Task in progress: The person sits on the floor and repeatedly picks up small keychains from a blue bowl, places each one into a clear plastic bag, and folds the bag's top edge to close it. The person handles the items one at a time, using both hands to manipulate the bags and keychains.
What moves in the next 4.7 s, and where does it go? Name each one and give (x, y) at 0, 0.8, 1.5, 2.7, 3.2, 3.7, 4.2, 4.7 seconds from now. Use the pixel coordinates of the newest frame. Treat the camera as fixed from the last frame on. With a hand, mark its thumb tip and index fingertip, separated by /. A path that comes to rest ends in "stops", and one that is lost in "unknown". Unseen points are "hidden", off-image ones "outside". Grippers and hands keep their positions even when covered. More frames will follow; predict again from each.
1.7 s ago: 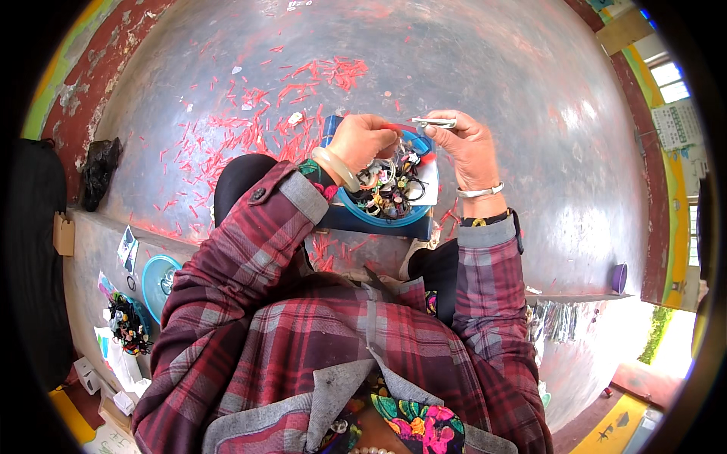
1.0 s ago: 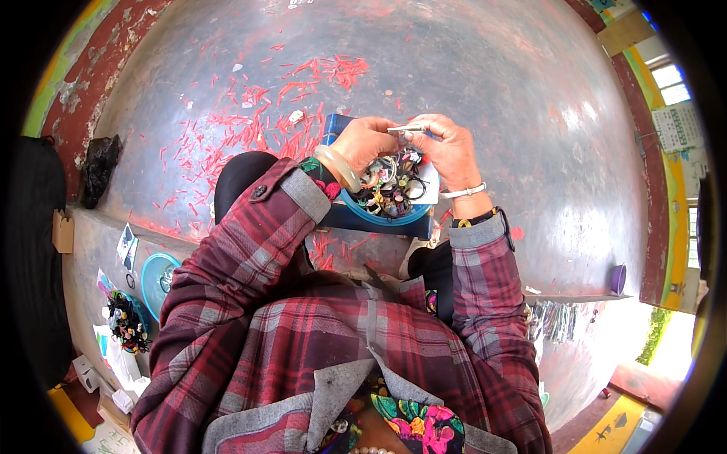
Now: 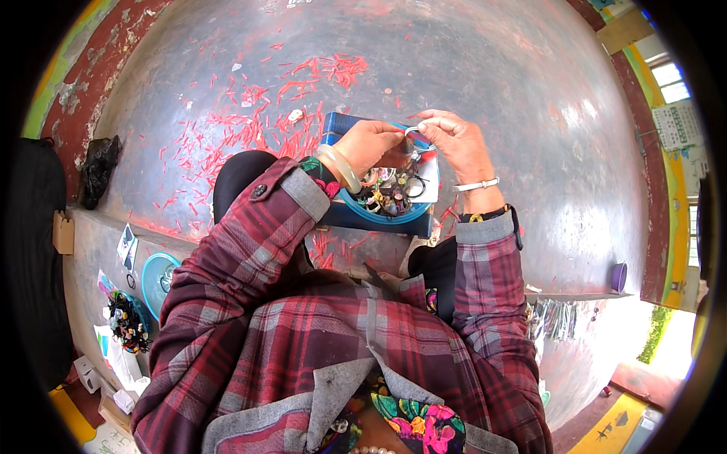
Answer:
pale gray hair-tie loop with charm: (418, 138) (414, 143) (410, 147) (404, 138) (400, 146) (392, 147) (392, 134) (395, 122)
clear self-seal plastic bag: (409, 151) (404, 161) (404, 154) (401, 146) (399, 145) (394, 138) (392, 122) (394, 111)
red peel-off strip: hidden hidden hidden hidden (403, 123) (402, 115) (393, 99) (392, 87)
left hand: (401, 132)/(409, 138) (400, 138)/(409, 143) (402, 135)/(410, 140) (393, 120)/(405, 124) (396, 121)/(409, 124) (387, 113)/(402, 114) (375, 100)/(388, 102) (386, 107)/(396, 111)
right hand: (422, 128)/(420, 125) (411, 154)/(407, 144) (423, 137)/(422, 133) (428, 134)/(415, 121) (424, 140)/(409, 129) (431, 130)/(421, 116) (404, 138)/(403, 133) (416, 125)/(412, 125)

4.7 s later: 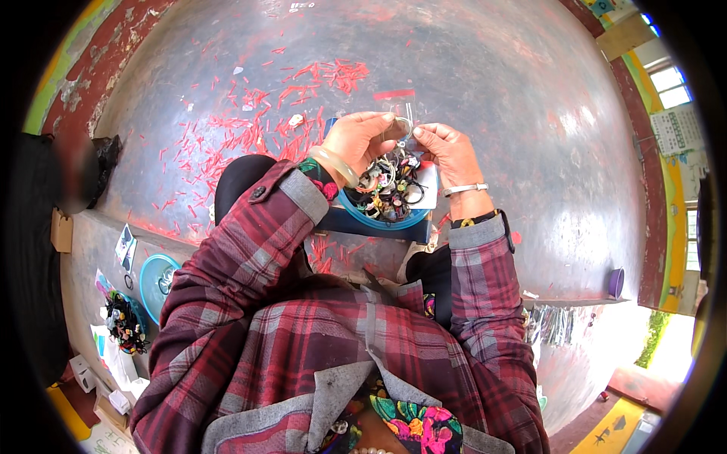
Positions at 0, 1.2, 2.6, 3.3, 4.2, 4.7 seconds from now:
pale gray hair-tie loop with charm: (396, 129) (389, 126) (398, 153) hidden hidden hidden
clear self-seal plastic bag: (395, 118) (388, 113) (404, 141) (404, 151) (402, 159) (405, 158)
red peel-off strip: (394, 94) (384, 88) (411, 120) hidden hidden hidden
left hand: (387, 114)/(397, 118) (379, 108)/(389, 108) (394, 121)/(404, 124) (401, 139)/(407, 135) (398, 149)/(403, 141) (400, 145)/(404, 141)

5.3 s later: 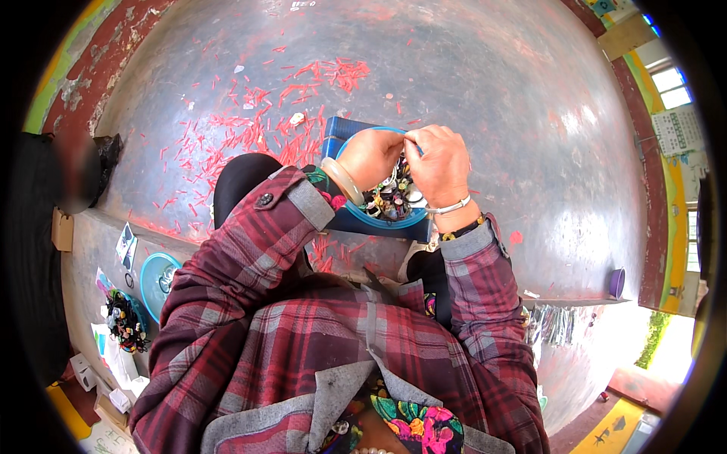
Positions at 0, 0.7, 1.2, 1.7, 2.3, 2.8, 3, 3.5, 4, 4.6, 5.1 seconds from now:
clear self-seal plastic bag: (402, 158) (406, 157) (403, 159) (403, 157) (403, 146) (389, 146) (380, 145) (385, 151) stops
red peel-off strip: hidden hidden hidden hidden (412, 130) (433, 123) (456, 130) (485, 171) hidden hidden hidden
left hand: (402, 147)/(406, 144) (403, 146)/(404, 136) (400, 149)/(404, 141) (404, 141)/(404, 136) (398, 129)/(405, 131) (378, 112)/(389, 116) (374, 108)/(382, 112) (381, 115)/(390, 120) (382, 116)/(392, 123) stops
right hand: (410, 141)/(411, 139) (415, 141)/(413, 136) (412, 140)/(415, 139) (413, 138)/(414, 137) (422, 130)/(419, 131) (455, 123)/(452, 122) (469, 128)/(467, 127) (490, 167)/(492, 163) (481, 156)/(486, 167) (493, 158)/(494, 148) (497, 165)/(498, 163)

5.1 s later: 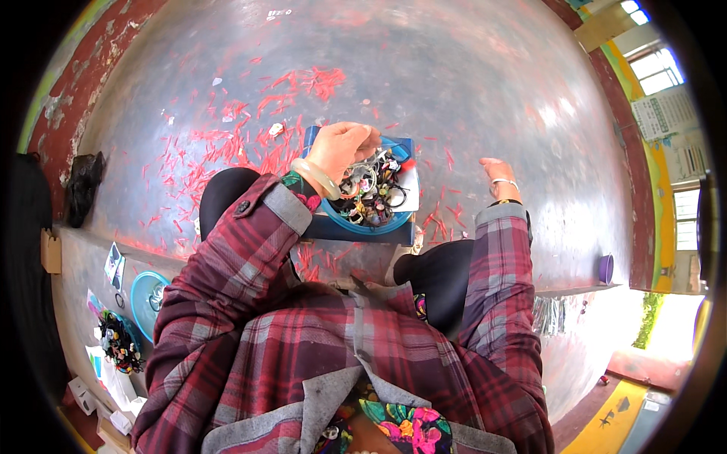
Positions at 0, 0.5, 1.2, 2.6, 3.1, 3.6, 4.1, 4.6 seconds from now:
pale gray hair-tie loop with charm: (372, 165) (379, 160) (387, 162) (392, 166) stops
clear self-seal plastic bag: (368, 162) (385, 148) (390, 153) (394, 157) stops
left hand: (364, 127)/(374, 134) (364, 121)/(377, 126) (381, 135)/(388, 134) (376, 130)/(390, 132) (380, 135)/(388, 139) stops
right hand: (480, 165)/(481, 163) (414, 132)/(411, 128) (407, 137)/(405, 137) (416, 141)/(407, 136) (413, 143)/(404, 136) (400, 139)/(399, 133) (406, 140)/(405, 137) (416, 137)/(414, 134)

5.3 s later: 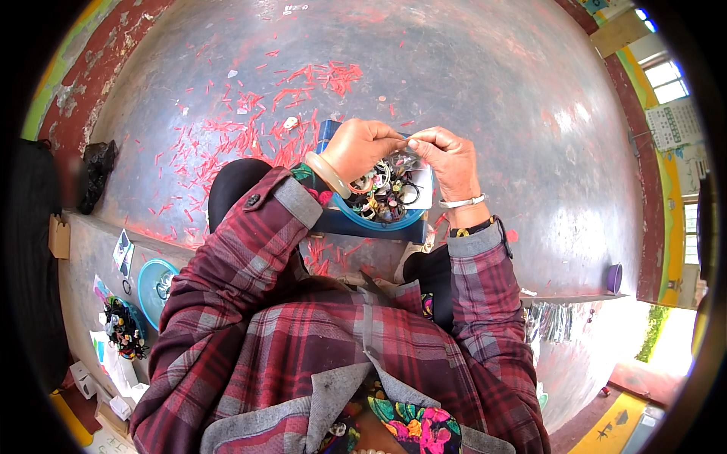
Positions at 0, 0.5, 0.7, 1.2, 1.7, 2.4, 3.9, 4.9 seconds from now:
pale gray hair-tie loop with charm: (403, 167) (407, 162) (406, 160) (413, 154) (399, 145) (387, 123) (157, 214) hidden
clear self-seal plastic bag: (404, 161) (408, 155) (407, 153) (412, 147) (401, 142) (388, 118) (156, 212) hidden
left hand: (400, 145)/(401, 144) (397, 130)/(400, 140) (394, 128)/(397, 138) (393, 121)/(395, 128) (386, 120)/(391, 129) (371, 105)/(380, 111) (149, 217)/(155, 208) (157, 165)/(165, 159)
right hand: (414, 145)/(412, 142) (427, 132)/(424, 131) (426, 131)/(422, 130) (436, 128)/(432, 127) (428, 124)/(417, 127) (408, 145)/(407, 144) (413, 138)/(413, 140) (434, 128)/(431, 132)

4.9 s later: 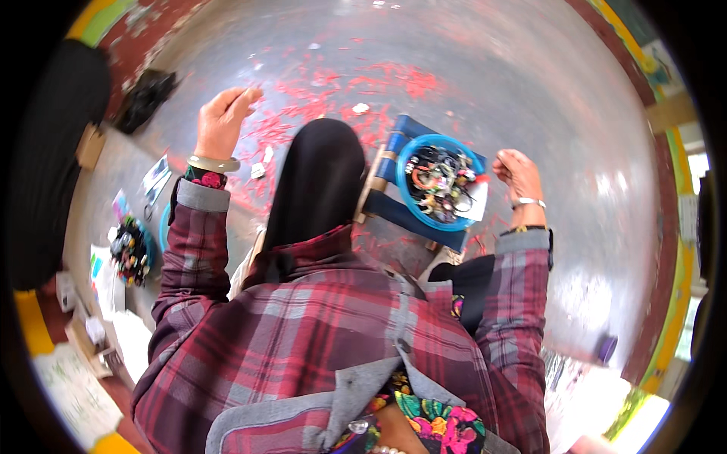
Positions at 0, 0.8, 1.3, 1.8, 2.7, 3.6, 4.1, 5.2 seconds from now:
clear plastic bag with red strip: hidden hidden hidden hidden (472, 139) (484, 126) (487, 130) (488, 132)
left hand: (248, 93)/(255, 91) (461, 117)/(460, 125) (455, 118)/(454, 126) (454, 127)/(452, 135) (463, 129)/(465, 136) (465, 140)/(466, 144) (464, 144)/(462, 148) (471, 145)/(474, 147)
right hand: (503, 152)/(499, 155) (481, 192)/(486, 194) (486, 189)/(488, 191) (508, 181)/(504, 185) (497, 145)/(488, 147) (482, 151)/(476, 150) (485, 153)/(480, 152) (481, 157)/(484, 159)

